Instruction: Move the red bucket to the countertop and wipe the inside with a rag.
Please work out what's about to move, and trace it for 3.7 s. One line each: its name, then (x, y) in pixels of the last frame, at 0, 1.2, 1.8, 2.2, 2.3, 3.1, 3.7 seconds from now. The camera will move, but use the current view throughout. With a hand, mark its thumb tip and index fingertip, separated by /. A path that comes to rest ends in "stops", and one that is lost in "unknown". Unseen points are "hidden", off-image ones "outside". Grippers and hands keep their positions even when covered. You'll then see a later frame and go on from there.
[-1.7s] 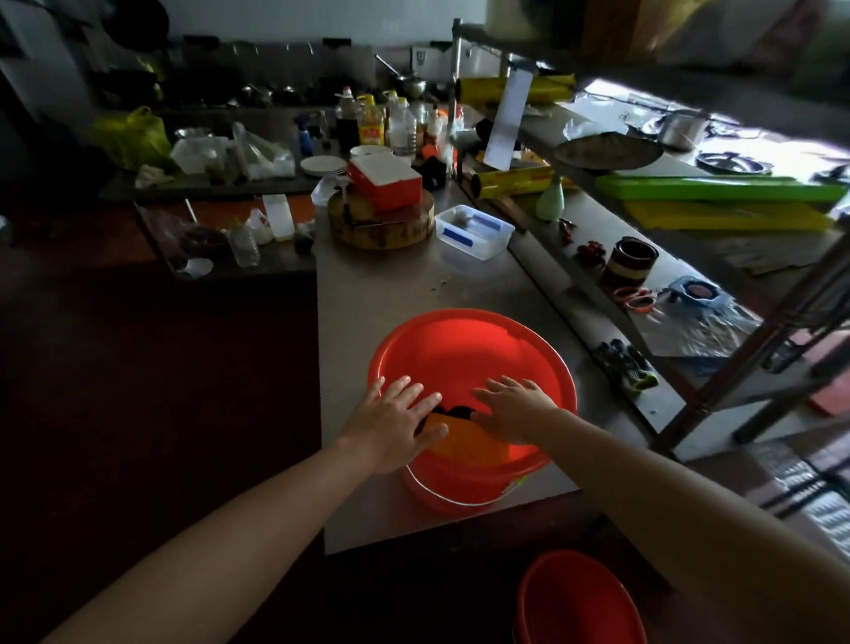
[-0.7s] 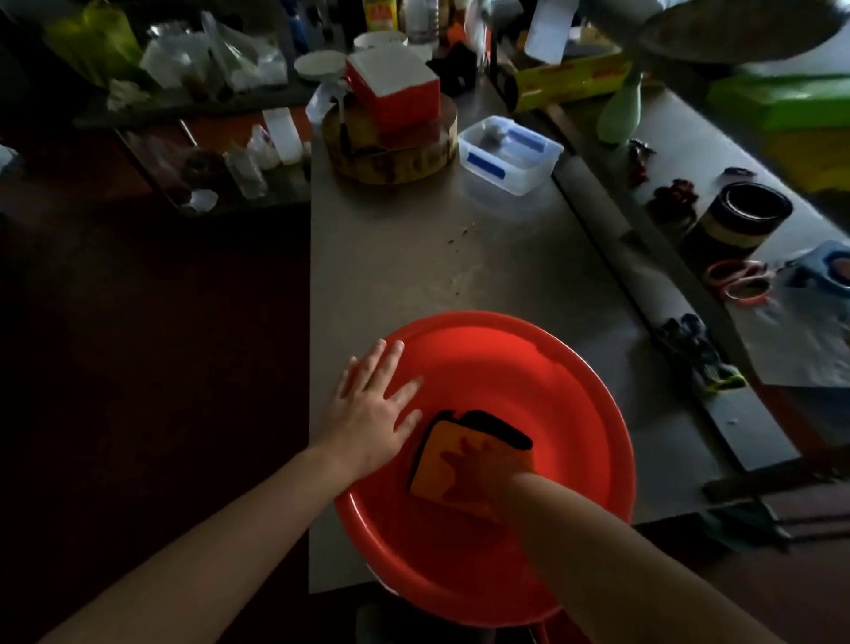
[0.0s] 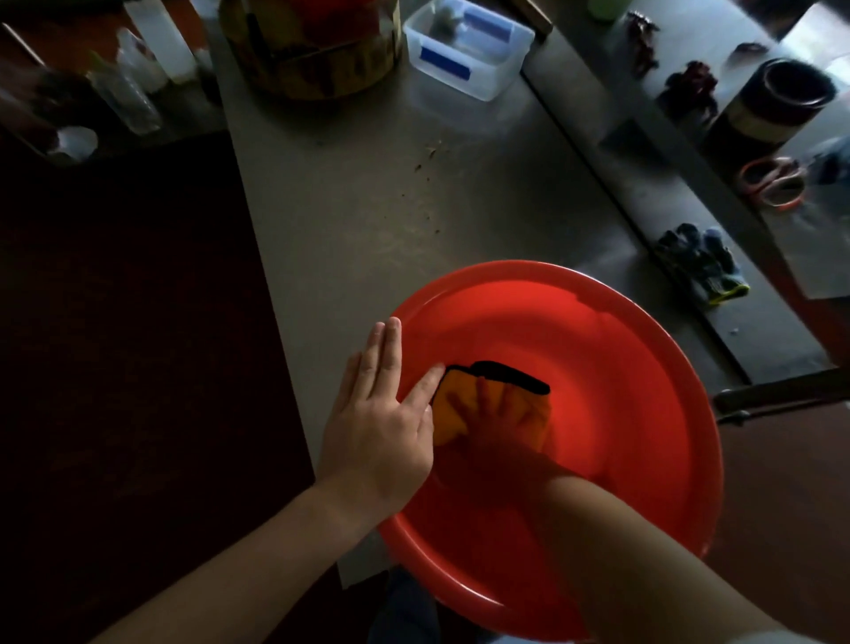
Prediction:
yellow rag with black trim: (489, 409) (515, 422) (513, 427) (478, 453) (493, 453) (472, 409) (486, 408)
left hand: (420, 404)/(431, 357) (421, 406)/(416, 352) (428, 409)/(415, 350) (428, 408)/(423, 353) (425, 409)/(420, 356) (428, 405)/(425, 359) (428, 404)/(427, 360)
right hand: (443, 441)/(452, 392) (484, 453)/(479, 398) (492, 476)/(479, 419) (453, 504)/(439, 457) (474, 490)/(456, 451) (450, 443)/(446, 398) (483, 447)/(460, 415)

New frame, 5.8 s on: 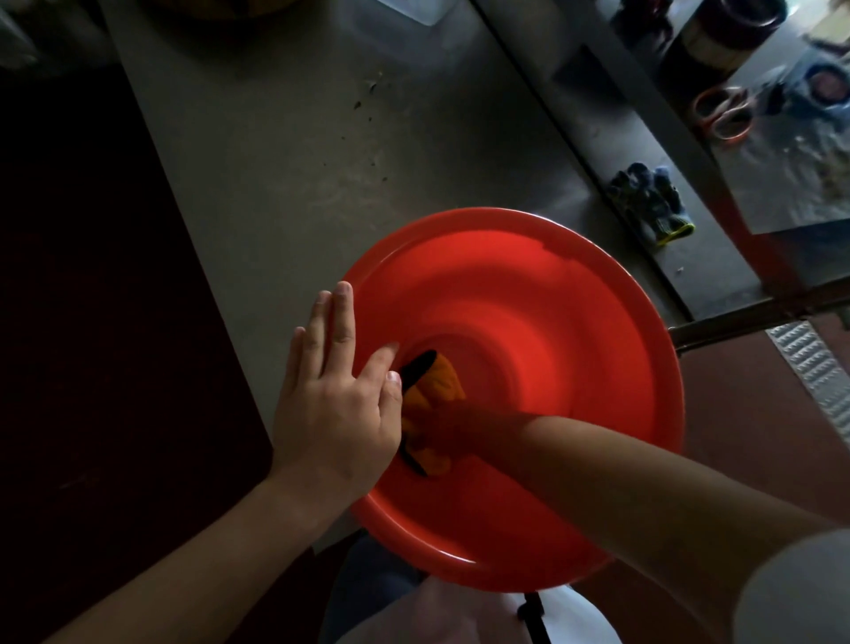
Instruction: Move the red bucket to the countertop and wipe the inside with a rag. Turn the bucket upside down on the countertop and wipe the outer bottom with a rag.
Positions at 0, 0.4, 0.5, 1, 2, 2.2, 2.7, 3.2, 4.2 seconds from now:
red plastic bucket: (505, 398) (505, 397) (504, 398) (501, 391) (483, 406) (483, 406) (483, 406) (483, 406) (472, 400)
yellow rag with black trim: hidden hidden hidden (473, 401) (578, 435) (612, 442) (741, 542) (843, 526) (698, 529)
left hand: (386, 374)/(383, 340) (386, 373)/(382, 340) (388, 372)/(384, 339) (388, 369)/(386, 339) (636, 538)/(561, 475) (629, 523)/(589, 462) (835, 537)/outside (691, 576)/(657, 503) (551, 389)/(521, 347)

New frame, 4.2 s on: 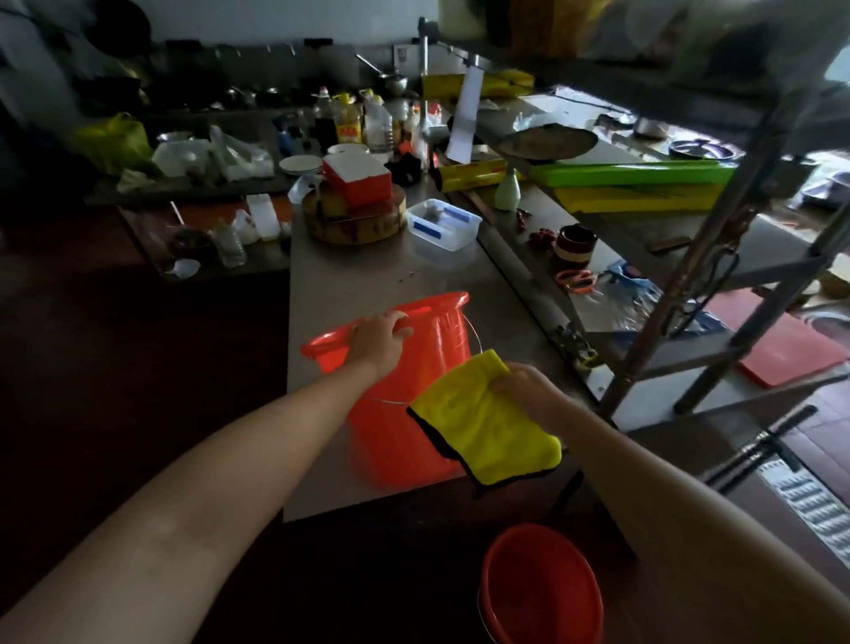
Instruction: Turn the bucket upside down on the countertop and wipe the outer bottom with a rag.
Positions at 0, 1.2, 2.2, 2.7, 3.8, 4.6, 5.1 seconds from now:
red plastic bucket: (402, 392) (383, 391) (399, 388) (388, 392) (395, 382) (395, 383) (385, 383)
yellow rag with black trim: (483, 422) (409, 386) (385, 352) (410, 362) (381, 381) (408, 401) (453, 381)
left hand: (405, 327)/(400, 316) (315, 326)/(336, 308) (316, 341)/(339, 305) (308, 340)/(336, 304) (311, 338)/(334, 304) (307, 338)/(335, 302) (311, 338)/(341, 300)
right hand: (492, 391)/(482, 386) (413, 338)/(408, 342) (345, 361)/(348, 328) (369, 363)/(379, 329) (349, 404)/(342, 374) (372, 431)/(366, 394) (434, 364)/(449, 341)

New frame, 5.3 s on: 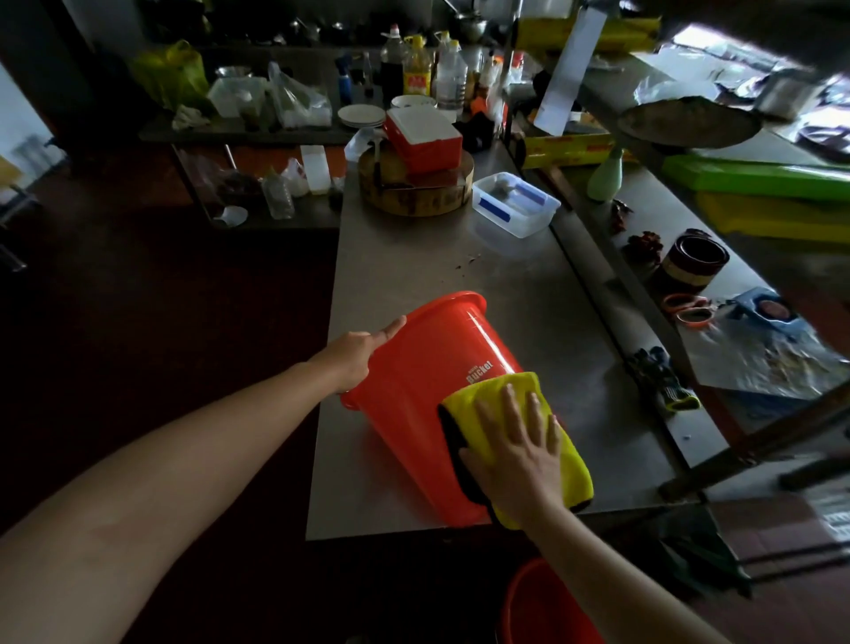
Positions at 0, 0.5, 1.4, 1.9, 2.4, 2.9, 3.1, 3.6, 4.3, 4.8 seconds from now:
red plastic bucket: (441, 405) (454, 399) (446, 404) (433, 398) (434, 396) (438, 399) (432, 399) (435, 399) (417, 409) (411, 418)
yellow rag with black trim: (515, 446) (437, 382) (457, 392) (466, 400) (475, 410) (466, 346) (480, 380) (510, 431) (459, 379) (486, 459)
left hand: (364, 350)/(406, 311) (369, 346)/(410, 310) (362, 354)/(398, 317) (364, 341)/(395, 309) (402, 325)/(410, 295) (392, 321)/(405, 295) (391, 324)/(401, 297) (394, 319)/(404, 294) (354, 355)/(353, 317) (346, 358)/(345, 321)
right hand: (466, 452)/(481, 404) (393, 407)/(390, 362) (410, 395)/(415, 353) (422, 402)/(431, 360) (431, 406)/(443, 366) (429, 336)/(441, 303) (445, 369)/(458, 333) (477, 417)/(489, 382) (424, 371)/(433, 335) (447, 454)/(456, 407)

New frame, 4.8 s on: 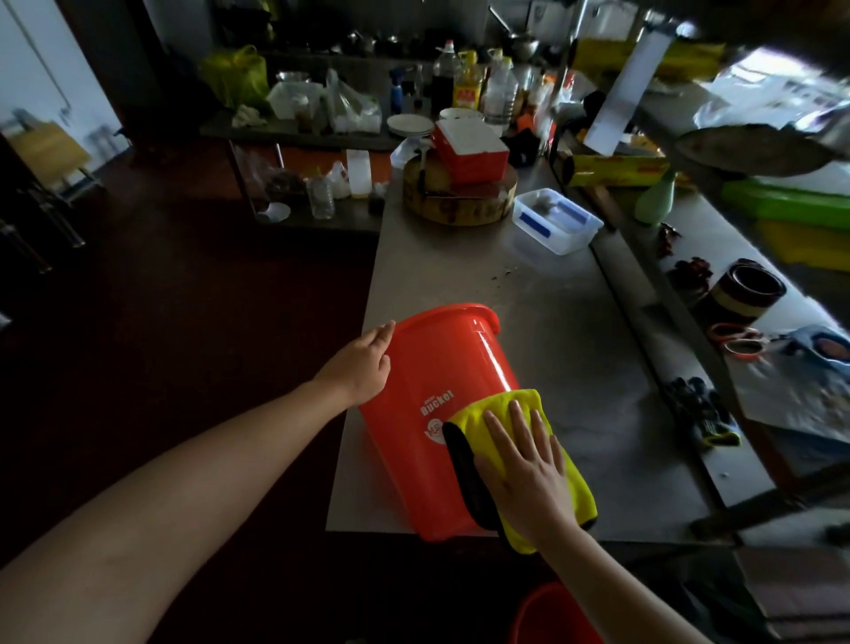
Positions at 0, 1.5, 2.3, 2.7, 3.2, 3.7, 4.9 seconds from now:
red plastic bucket: (445, 418) (455, 434) (474, 419) (470, 412) (461, 417) (454, 416) (461, 419)
yellow rag with black trim: (519, 467) (500, 432) (482, 388) (525, 385) (480, 387) (511, 402) (466, 433)
left hand: (387, 352)/(389, 316) (460, 317)/(460, 323) (462, 310)/(459, 310) (462, 313)/(457, 316) (445, 317)/(442, 316) (446, 317)/(442, 315) (436, 319)/(432, 317)
right hand: (481, 458)/(492, 412) (461, 413)/(478, 370) (439, 377)/(449, 341) (506, 355)/(524, 336) (438, 383)/(448, 347) (470, 382)/(489, 350) (424, 444)/(426, 404)

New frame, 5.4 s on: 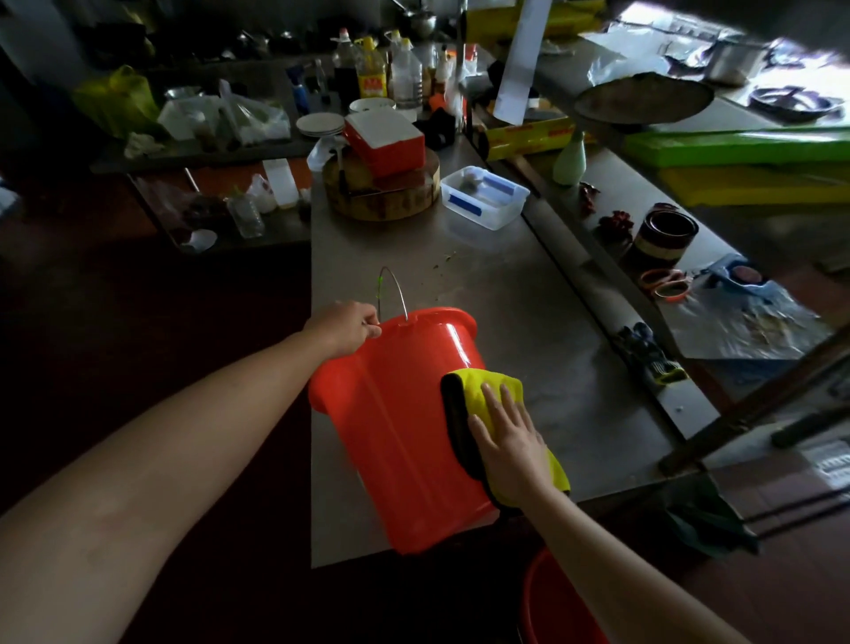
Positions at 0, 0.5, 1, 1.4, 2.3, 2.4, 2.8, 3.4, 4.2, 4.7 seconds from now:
red plastic bucket: (408, 425) (414, 421) (411, 425) (414, 421) (413, 417) (414, 417) (420, 420) (412, 423) (395, 434) (392, 439)
yellow rag with black trim: (501, 436) (438, 465) (509, 449) (459, 464) (454, 432) (462, 448) (440, 409) (483, 433) (430, 396) (436, 442)
left hand: (379, 330)/(372, 331) (373, 330)/(369, 330) (386, 327)/(379, 327) (384, 328)/(378, 328) (389, 326)/(384, 324) (390, 326)/(385, 324) (386, 325)/(381, 324) (383, 329)/(378, 329) (326, 356)/(326, 356) (381, 332)/(382, 315)
right hand: (472, 420)/(485, 384) (401, 491)/(395, 445) (480, 439)/(494, 403) (420, 489)/(416, 447) (412, 443)/(415, 404) (420, 462)/(423, 422) (400, 406)/(401, 371) (450, 432)/(457, 391) (394, 390)/(399, 353) (396, 446)/(401, 402)

